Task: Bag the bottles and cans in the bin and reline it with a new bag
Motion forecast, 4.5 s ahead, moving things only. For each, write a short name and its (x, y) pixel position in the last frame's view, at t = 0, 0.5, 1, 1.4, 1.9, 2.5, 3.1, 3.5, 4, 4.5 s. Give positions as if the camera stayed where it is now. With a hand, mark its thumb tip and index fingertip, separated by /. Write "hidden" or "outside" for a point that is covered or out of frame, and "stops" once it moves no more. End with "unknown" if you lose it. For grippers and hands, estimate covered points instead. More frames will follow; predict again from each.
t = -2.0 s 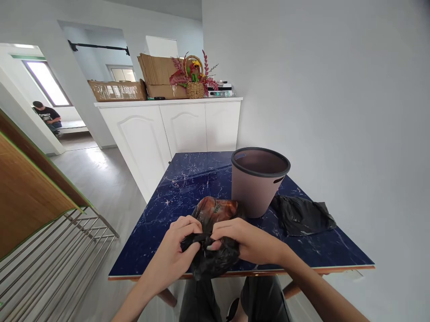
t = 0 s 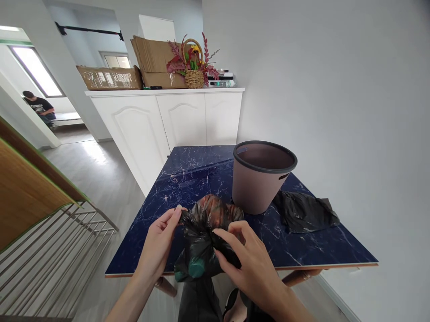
black trash bag filled with bottles: (207, 236) (236, 269) (381, 225) (310, 169) (296, 178) stops
empty black trash bag: (306, 212) (306, 212) (306, 212) (306, 212) (306, 212) (306, 212) (303, 205) (297, 214) (286, 222) (242, 228)
left hand: (184, 209)/(188, 215) (165, 207)/(173, 211) (197, 212)/(194, 214) (198, 215)/(197, 217) (196, 215)/(196, 217) (196, 216)/(197, 217) (197, 218)/(197, 218) (197, 219)/(198, 219) (200, 220)/(200, 219) (204, 223)/(204, 223)
right hand: (223, 248)/(215, 233) (258, 240)/(256, 246) (392, 175)/(395, 173) (321, 145)/(325, 151) (290, 155)/(289, 154) (291, 169)/(294, 161) (289, 217)/(293, 212) (289, 224)/(288, 221) (280, 233)/(277, 229) (242, 238)/(240, 243)

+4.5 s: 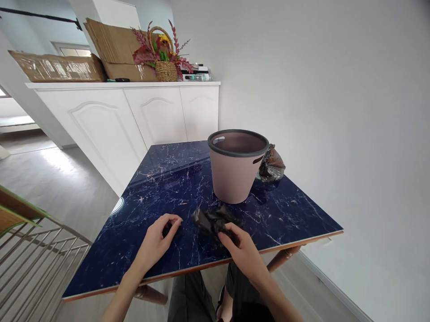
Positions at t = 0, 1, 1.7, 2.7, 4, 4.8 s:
empty black trash bag: (218, 221) (224, 231) (212, 228) (195, 216) (189, 262) (164, 284)
left hand: (180, 222)/(182, 223) (175, 219)/(173, 224) (152, 192)/(147, 187) (142, 211)/(143, 230) (108, 232)/(90, 237) unknown
right hand: (219, 231)/(218, 238) (256, 218)/(243, 220) (249, 221)/(238, 229) (259, 236)/(247, 234) (269, 244)/(267, 255) (204, 245)/(188, 211)

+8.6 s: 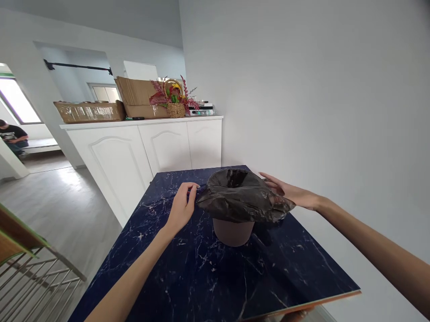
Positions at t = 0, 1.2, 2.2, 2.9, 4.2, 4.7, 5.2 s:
empty black trash bag: (242, 196) (240, 222) (324, 224) (329, 233) stops
mauve waste bin with dark rim: (234, 217) (236, 233) (321, 235) stops
left hand: (199, 190)/(200, 189) (187, 253)/(189, 244) (184, 256)/(185, 250) (185, 255)/(186, 250) (186, 230)/(185, 217) stops
right hand: (266, 199)/(257, 174) (241, 224)/(237, 218) (327, 272)/(319, 255) (255, 276)/(248, 268) (221, 220)/(222, 223) (222, 219)/(222, 222) (229, 214)/(228, 215)

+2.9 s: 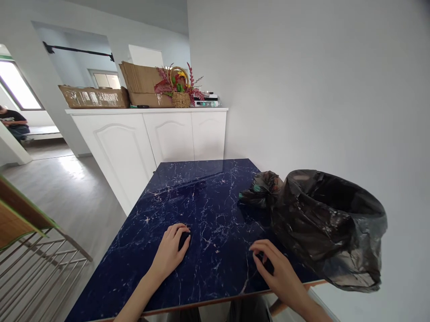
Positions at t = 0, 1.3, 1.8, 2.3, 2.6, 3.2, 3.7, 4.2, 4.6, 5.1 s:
black trash bag filled with bottles: (261, 191) (261, 191) (261, 191) (261, 191) (261, 191) (263, 185) (259, 188) (217, 194) (215, 194) (212, 201)
left hand: (190, 237)/(191, 233) (189, 215)/(188, 204) (189, 215)/(188, 205) (189, 215)/(188, 206) (189, 215)/(188, 207) (189, 215)/(188, 206) (189, 215)/(188, 207) (191, 210)/(192, 198) (202, 216)/(206, 202) (199, 213)/(199, 211)
right hand: (257, 256)/(250, 249) (224, 207)/(224, 210) (225, 206)/(225, 209) (232, 201)/(231, 203) (237, 200)/(236, 198) (250, 193)/(260, 183) (244, 196)/(250, 187) (214, 215)/(212, 199) (224, 206)/(219, 198) (220, 210)/(221, 209)

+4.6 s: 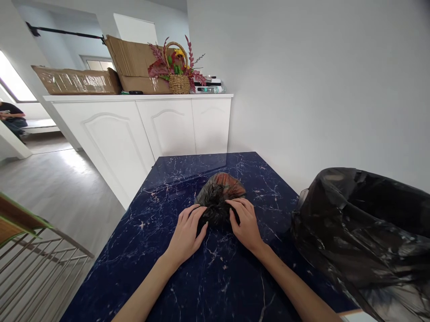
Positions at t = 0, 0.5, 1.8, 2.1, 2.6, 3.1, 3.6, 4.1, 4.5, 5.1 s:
black trash bag filled with bottles: (220, 197) (217, 205) (216, 209) (213, 211) (215, 209) (211, 210) (210, 211) (208, 211) stops
left hand: (205, 224)/(209, 207) (202, 220)/(201, 218) (201, 225)/(200, 228) (202, 236)/(200, 244) (203, 231)/(199, 239) (188, 216)/(186, 210) (188, 214)/(180, 204) (178, 219)/(176, 205) (159, 215)/(156, 198) (182, 215)/(180, 204)
right hand: (232, 211)/(225, 201) (227, 217)/(228, 216) (249, 204)/(247, 199) (237, 218)/(236, 204) (223, 225)/(217, 221) (227, 218)/(225, 215) (225, 218)/(228, 205) stops

